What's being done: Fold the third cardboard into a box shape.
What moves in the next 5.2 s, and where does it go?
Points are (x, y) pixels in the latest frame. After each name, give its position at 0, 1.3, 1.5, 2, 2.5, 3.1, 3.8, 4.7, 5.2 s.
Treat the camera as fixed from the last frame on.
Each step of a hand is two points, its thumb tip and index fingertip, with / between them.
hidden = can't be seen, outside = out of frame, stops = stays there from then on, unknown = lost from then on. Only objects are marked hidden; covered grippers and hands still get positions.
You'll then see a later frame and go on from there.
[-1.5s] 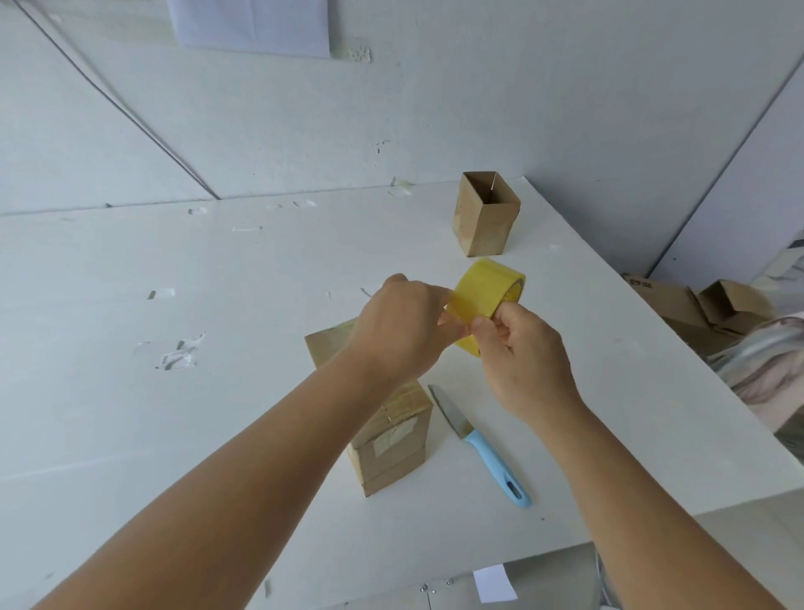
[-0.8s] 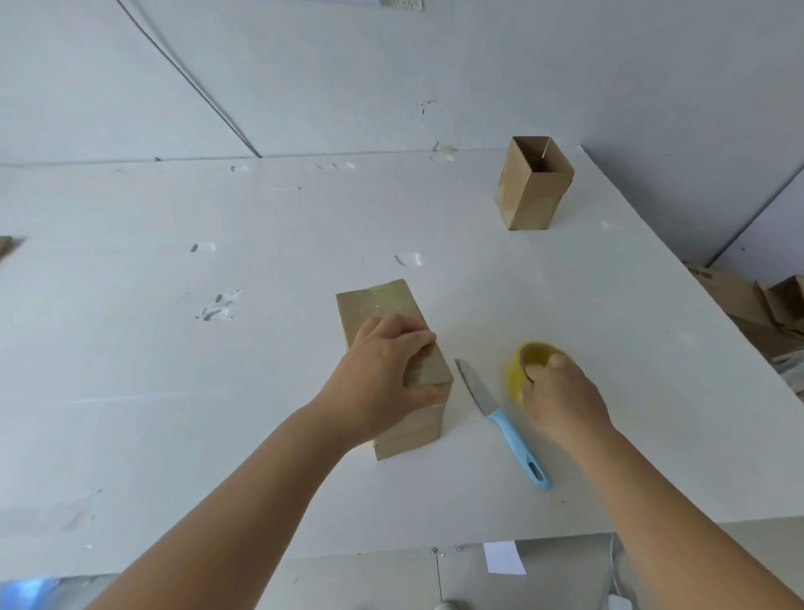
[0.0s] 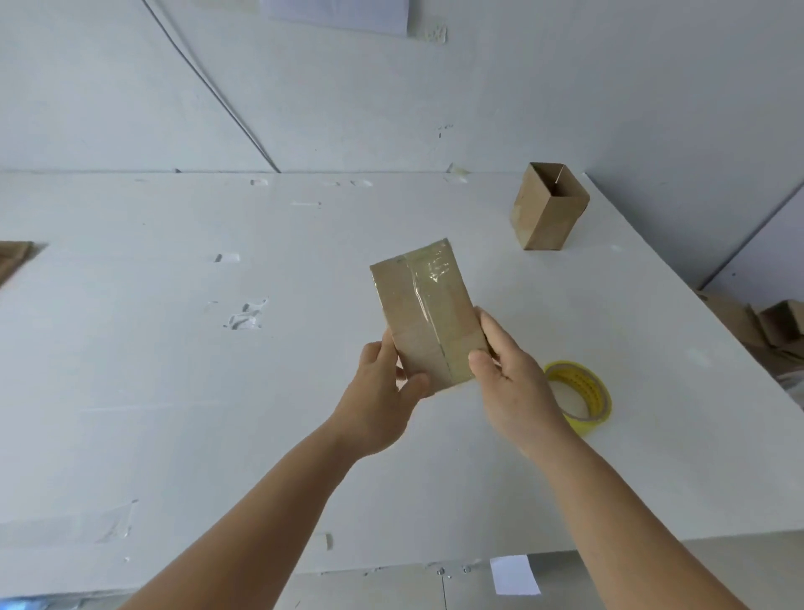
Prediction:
tall brown cardboard box: (430, 317) (474, 219) (494, 198) (503, 207) stops
left hand: (424, 374)/(421, 341) (447, 275)/(445, 257) (466, 248)/(467, 232) (476, 242)/(482, 242) (486, 233)/(488, 237) (455, 285)/(448, 259) (116, 384)/(100, 335) outside outside
right hand: (474, 349)/(461, 306) (481, 270)/(483, 246) (501, 246)/(503, 225) (518, 247)/(517, 238) (514, 246)/(521, 233) (470, 287)/(484, 261) (153, 378)/(187, 324) outside outside

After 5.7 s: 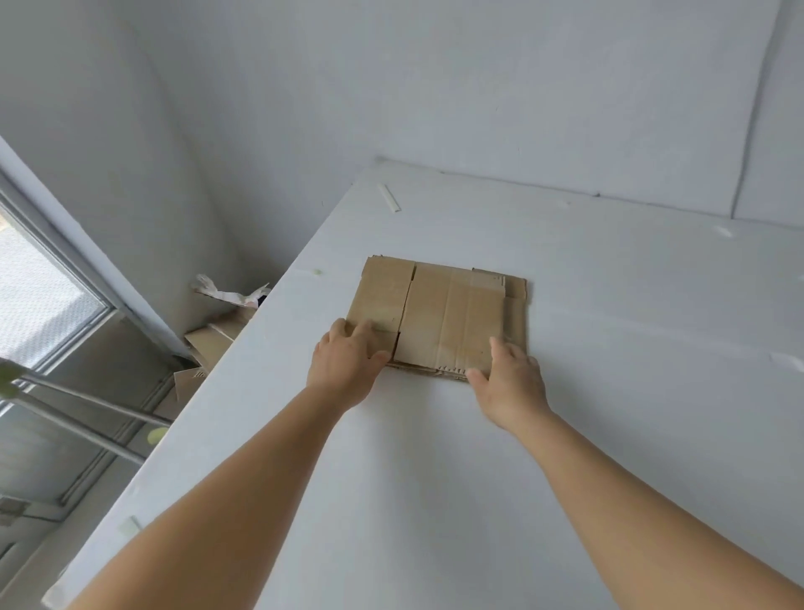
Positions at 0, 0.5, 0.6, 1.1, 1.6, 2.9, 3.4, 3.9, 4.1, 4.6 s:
wide brown cardboard box: (427, 314) (440, 329) (445, 334) (654, 420) outside outside outside outside outside outside
left hand: (383, 349)/(370, 326) (398, 369)/(381, 341) (406, 376)/(388, 349) (587, 483)/(564, 432) outside outside outside outside outside unknown
right hand: (471, 365)/(495, 335) (513, 364)/(520, 334) (527, 369)/(532, 336) (783, 496)/(776, 438) outside unknown

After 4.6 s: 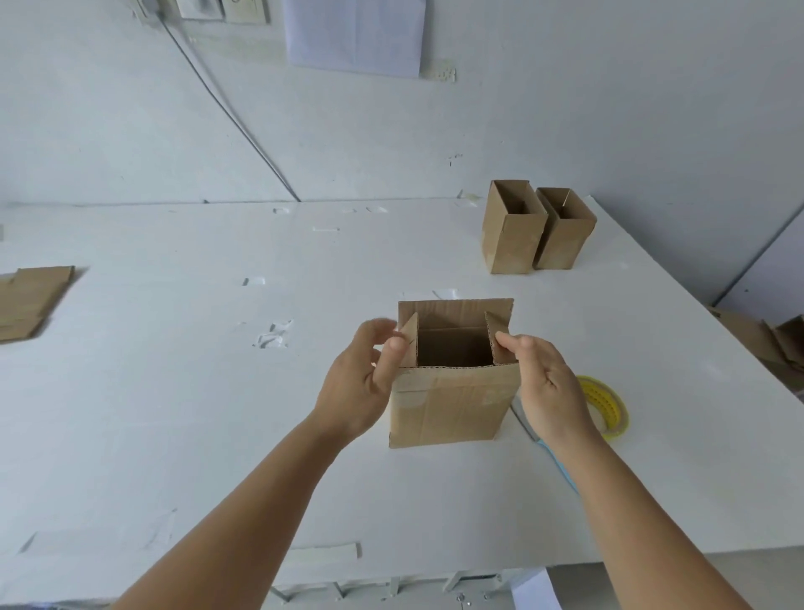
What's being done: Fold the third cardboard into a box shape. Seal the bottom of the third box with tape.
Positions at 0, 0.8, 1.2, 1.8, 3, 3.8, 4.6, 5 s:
yellow tape roll: (598, 409) (598, 409) (598, 409) (584, 413) (479, 299) (476, 298) (464, 310) (455, 316)
wide brown cardboard box: (452, 375) (447, 380) (452, 384) (448, 382) (444, 393) stops
left hand: (406, 334)/(406, 323) (426, 362)/(425, 299) (484, 385)/(476, 324) (479, 377)/(471, 324) (447, 337)/(458, 317) (428, 319)/(429, 327) (414, 312)/(415, 324) (390, 322)/(401, 336)
right hand: (521, 336)/(493, 331) (476, 349)/(484, 311) (483, 355)/(470, 341) (574, 424)/(578, 434) (471, 320)/(472, 304) (450, 331)/(459, 326) (478, 312)/(487, 281) (474, 313)/(473, 306)

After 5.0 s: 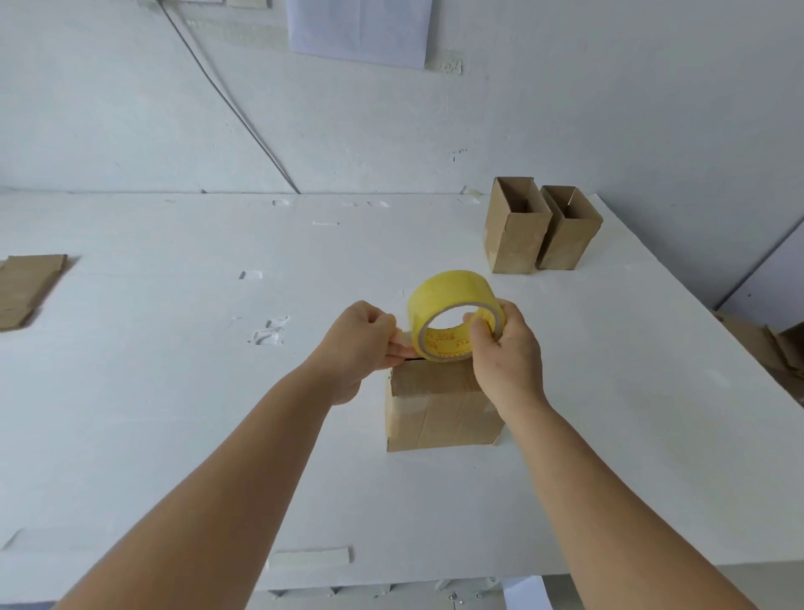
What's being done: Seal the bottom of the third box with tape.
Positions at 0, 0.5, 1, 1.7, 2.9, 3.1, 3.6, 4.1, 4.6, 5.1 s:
yellow tape roll: (456, 317) (444, 324) (429, 328) (425, 327) (519, 324) (555, 323) (568, 345) (560, 358) (568, 353) (572, 348)
wide brown cardboard box: (443, 396) (443, 396) (443, 396) (443, 396) (453, 386) stops
left hand: (389, 322)/(399, 337) (376, 343)/(376, 350) (368, 361)/(365, 370) (364, 371)/(363, 357) (445, 390)/(401, 314) (440, 393)/(402, 315) (443, 394)/(404, 316) (454, 391)/(422, 309) (536, 399)/(523, 319) (540, 392)/(518, 329)
right hand: (476, 315)/(475, 307) (460, 320)/(468, 302) (452, 317)/(460, 308) (450, 315)/(455, 307) (508, 318)/(513, 279) (532, 282)/(524, 279) (537, 315)/(529, 313) (528, 329)/(523, 329) (523, 329)/(521, 329) (560, 323)/(549, 325)

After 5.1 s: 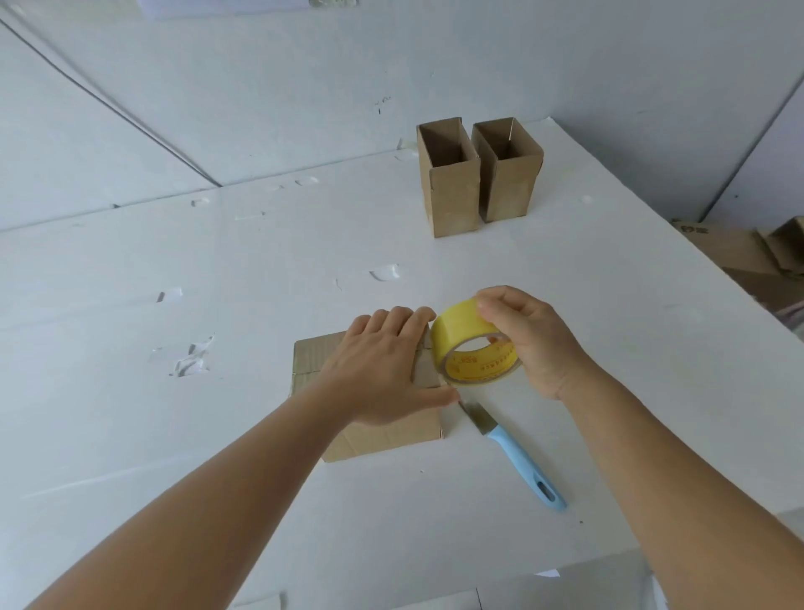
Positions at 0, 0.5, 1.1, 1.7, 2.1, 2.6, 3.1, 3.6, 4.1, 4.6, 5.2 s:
yellow tape roll: (476, 341) (503, 354) (512, 357) (526, 335) (529, 335) (528, 337) (524, 339) (522, 317) (529, 302) (527, 307) (525, 289)
wide brown cardboard box: (369, 392) (370, 390) (393, 400) stops
knife with blue handle: (506, 444) (506, 444) (506, 444) (506, 444) (494, 430) (540, 435) (517, 402) (533, 388) (512, 414) (522, 398) (537, 433)
left hand: (461, 390)/(438, 313) (463, 354)/(437, 314) (491, 354)/(508, 346) (495, 335)/(507, 332) (499, 335)/(507, 328) (497, 334)/(508, 327) (501, 340)/(509, 329) (494, 327)/(501, 315) (495, 315)/(503, 305) (501, 326)/(506, 311) (503, 307)/(501, 293)
right hand: (476, 302)/(466, 305) (469, 334)/(478, 330) (510, 317)/(513, 326) (496, 364)/(540, 340) (496, 425)/(495, 403) (543, 429)/(536, 439) (523, 392)/(495, 347) (523, 379)/(490, 334) (514, 413)/(484, 366) (502, 370)/(505, 348) (454, 338)/(447, 350)

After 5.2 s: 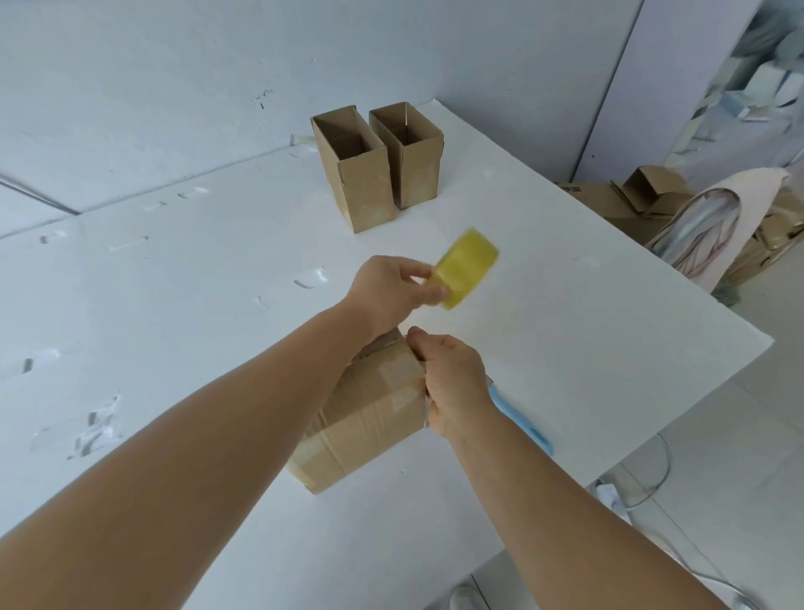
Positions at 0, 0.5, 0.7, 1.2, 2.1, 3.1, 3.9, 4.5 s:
yellow tape roll: (464, 268) (423, 228) (429, 229) (357, 223) (348, 261) (373, 265) (412, 317) (408, 330)
left hand: (447, 289)/(442, 276) (411, 260)/(409, 247) (414, 260)/(413, 247) (356, 257)/(360, 250) (301, 296)/(301, 300) (254, 307)/(261, 322) (252, 334)/(260, 344) (273, 346)/(283, 355)
right hand: (407, 331)/(403, 344) (394, 332)/(391, 352) (426, 350)/(425, 371) (376, 305)/(347, 317) (359, 231)/(349, 208) (365, 202)/(365, 222) (383, 276)/(399, 293) (382, 291)/(394, 306)

